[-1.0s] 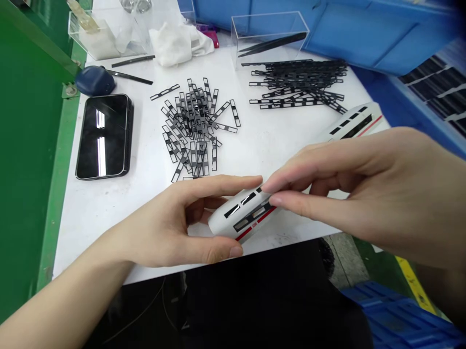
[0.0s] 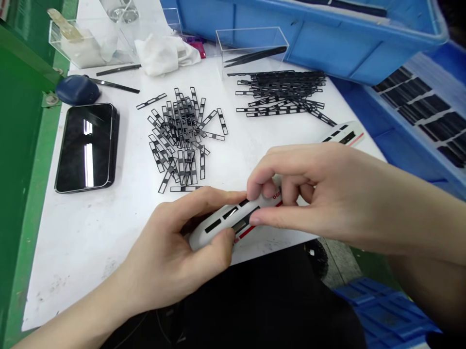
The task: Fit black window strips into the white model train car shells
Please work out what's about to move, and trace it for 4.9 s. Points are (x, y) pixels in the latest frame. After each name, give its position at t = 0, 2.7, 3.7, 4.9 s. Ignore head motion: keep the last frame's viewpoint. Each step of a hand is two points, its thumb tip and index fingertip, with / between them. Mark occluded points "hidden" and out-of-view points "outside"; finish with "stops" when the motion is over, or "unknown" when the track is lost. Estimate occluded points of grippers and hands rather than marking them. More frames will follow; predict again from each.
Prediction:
white model train car shell: (280, 184) (286, 205) (292, 190) (289, 185)
short black window frame strip: (245, 222) (231, 233) (234, 218) hidden
short dark window pane strip: hidden (299, 224) (240, 225) (222, 217)
left hand: (226, 232)/(253, 209) (209, 257)/(248, 206) (221, 252)/(245, 196) (224, 250)/(249, 203)
right hand: (252, 216)/(256, 210) (294, 219)/(271, 229) (264, 214)/(260, 208) (219, 209)/(212, 221)

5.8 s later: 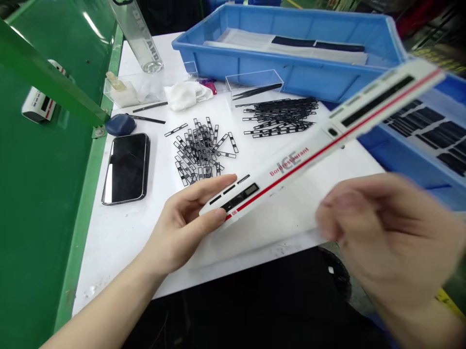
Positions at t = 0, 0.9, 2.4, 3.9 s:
white model train car shell: (313, 147) (297, 129) (309, 99) outside
short dark window pane strip: (239, 198) (242, 198) (240, 198) (327, 188)
left hand: (233, 216)/(236, 182) (237, 217)/(235, 177) (241, 224)/(240, 172) (164, 156)/(221, 163)

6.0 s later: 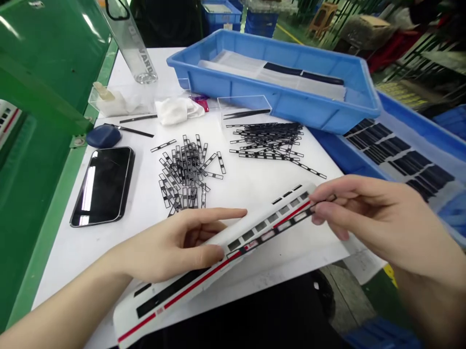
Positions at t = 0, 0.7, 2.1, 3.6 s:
white model train car shell: (218, 260) (216, 265) (239, 262) (249, 274)
long black window frame strip: (280, 227) (266, 231) (274, 198) (287, 216)
left hand: (229, 252)/(252, 217) (241, 256)/(253, 223) (249, 252)/(246, 216) (242, 268)/(248, 226)
right hand: (311, 205)/(309, 202) (295, 207)/(294, 206) (257, 220)/(268, 198) (280, 217)/(286, 209)

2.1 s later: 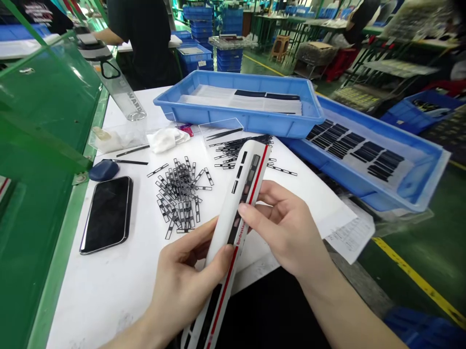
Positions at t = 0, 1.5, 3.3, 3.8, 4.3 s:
white model train car shell: (226, 247) (233, 252) hidden hidden (212, 232)
long black window frame strip: (245, 196) (254, 207) hidden hidden (228, 204)
long dark window pane strip: hidden hidden (275, 93) (267, 111) (298, 89)
left hand: (234, 240)/(231, 215) (233, 257)/(230, 220) unknown
right hand: (231, 211)/(239, 196) (245, 206)/(249, 200) (275, 88)/(270, 107) (267, 110)/(269, 106) (289, 81)/(280, 86)

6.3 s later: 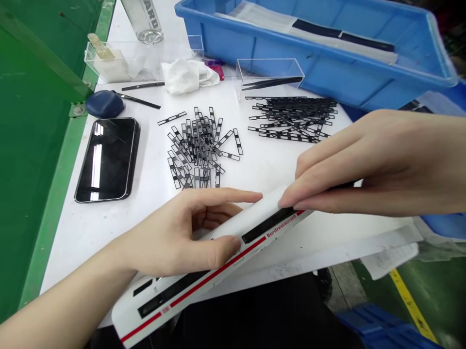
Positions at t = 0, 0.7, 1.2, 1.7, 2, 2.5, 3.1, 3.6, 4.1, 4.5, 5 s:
white model train car shell: (226, 244) (244, 237) (271, 224) (266, 232) (261, 233) (272, 238) (279, 243) (287, 243) (308, 249) (346, 295) hidden
long dark window pane strip: (277, 219) (293, 206) (332, 161) (323, 165) (314, 168) (315, 173) (319, 181) (329, 182) (341, 198) (393, 246) hidden
left hand: (243, 242)/(266, 204) (260, 237)/(269, 200) (270, 253)/(269, 185) (266, 241)/(260, 185) (266, 238)/(256, 186) (272, 234)/(257, 184) (266, 237)/(252, 188) (264, 238)/(254, 190) (273, 252)/(271, 193) (258, 275)/(258, 215) unknown
right hand: (304, 177)/(320, 167) (289, 197)/(301, 192) (263, 227)/(264, 183) (270, 210)/(274, 193) (288, 186)/(283, 168) (326, 151)/(318, 133) unknown

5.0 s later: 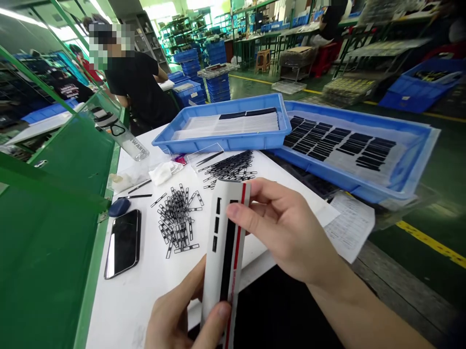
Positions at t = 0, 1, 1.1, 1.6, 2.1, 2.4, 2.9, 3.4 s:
white model train car shell: (221, 281) (220, 270) (219, 265) (223, 251) (220, 253) (219, 256) (219, 266) (218, 273)
long dark window pane strip: (229, 249) (229, 234) (228, 230) (236, 232) (232, 237) (230, 239) (229, 252) (227, 258)
right hand: (224, 210)/(227, 211) (231, 200)/(228, 191) (228, 208)/(225, 197) (231, 225)/(227, 219) (224, 233)/(220, 226) (226, 229)/(219, 222) (230, 216)/(226, 218) (229, 218)/(225, 216)

